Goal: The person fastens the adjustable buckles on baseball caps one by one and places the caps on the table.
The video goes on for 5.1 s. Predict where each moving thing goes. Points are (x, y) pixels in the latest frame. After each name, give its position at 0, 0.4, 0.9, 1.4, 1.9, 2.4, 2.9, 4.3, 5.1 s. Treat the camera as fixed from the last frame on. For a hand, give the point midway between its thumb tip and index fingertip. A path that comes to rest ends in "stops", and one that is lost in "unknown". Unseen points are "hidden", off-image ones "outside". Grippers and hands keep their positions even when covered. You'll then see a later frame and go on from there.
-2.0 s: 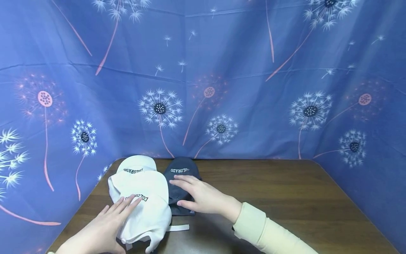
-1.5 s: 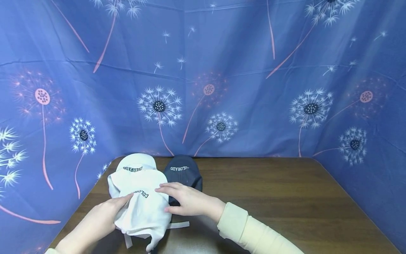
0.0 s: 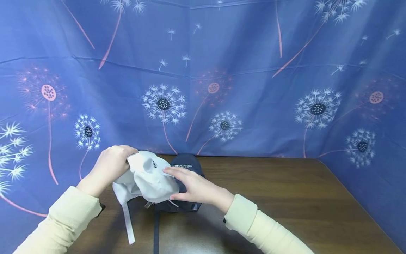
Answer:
white baseball cap: (152, 176) (154, 167) (166, 149) (183, 146) (204, 154) (216, 166) (219, 172) (222, 175) (221, 175)
left hand: (134, 156) (139, 143) (154, 128) (171, 134) (191, 144) (205, 155) (208, 161) (214, 185) (212, 177)
right hand: (169, 186) (172, 174) (186, 152) (208, 145) (228, 148) (240, 158) (242, 165) (242, 169) (244, 166)

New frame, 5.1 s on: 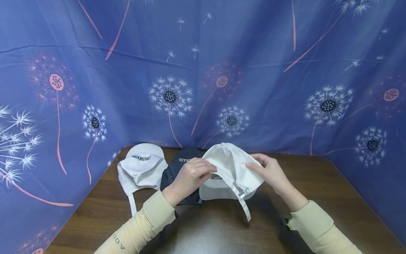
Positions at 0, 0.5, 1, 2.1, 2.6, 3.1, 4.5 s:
left hand: (219, 173) (218, 171) (219, 170) (220, 174) (222, 179) (239, 162) (249, 163)
right hand: (251, 162) (257, 167) (252, 186) (256, 178) (260, 168) (257, 163) (250, 161)

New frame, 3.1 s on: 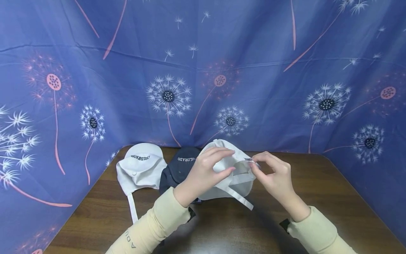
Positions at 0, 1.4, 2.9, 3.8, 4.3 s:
left hand: (238, 162) (248, 163) (242, 164) stops
right hand: (256, 162) (249, 160) (247, 168) stops

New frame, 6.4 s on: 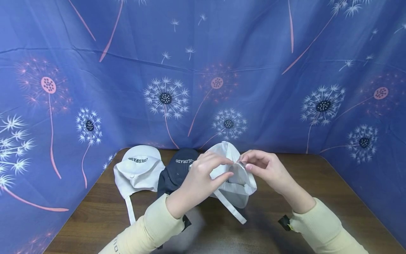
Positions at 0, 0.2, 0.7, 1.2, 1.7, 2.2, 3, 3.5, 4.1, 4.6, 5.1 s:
left hand: (237, 171) (232, 180) (220, 200) (227, 210) (236, 210) (235, 214) (231, 205) (224, 185) (225, 158) (225, 144) (222, 144)
right hand: (248, 166) (248, 165) (249, 163) (248, 161) (247, 162) (247, 162) (248, 161) (248, 161) (249, 158) (250, 154) (249, 153)

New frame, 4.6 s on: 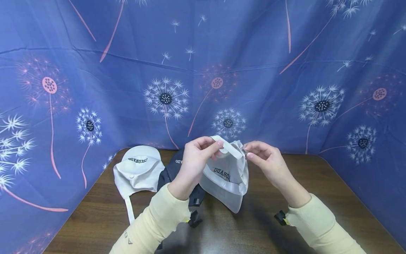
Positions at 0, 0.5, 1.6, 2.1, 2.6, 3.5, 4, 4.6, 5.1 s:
left hand: (226, 144) (222, 143) (220, 146) (220, 147) (231, 147) (235, 151) (239, 152) (239, 154) (240, 162)
right hand: (250, 154) (249, 153) (245, 155) stops

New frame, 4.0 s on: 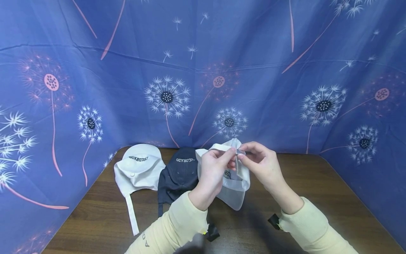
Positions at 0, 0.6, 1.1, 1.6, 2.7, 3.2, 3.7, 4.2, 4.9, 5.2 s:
left hand: (241, 151) (240, 153) (242, 161) (239, 155) (240, 149) (242, 150) (241, 150) (243, 156) (241, 149) (240, 145)
right hand: (244, 154) (244, 155) (245, 154) (246, 150) (247, 151) (244, 152) (250, 153) (249, 154) (252, 151) (253, 148)

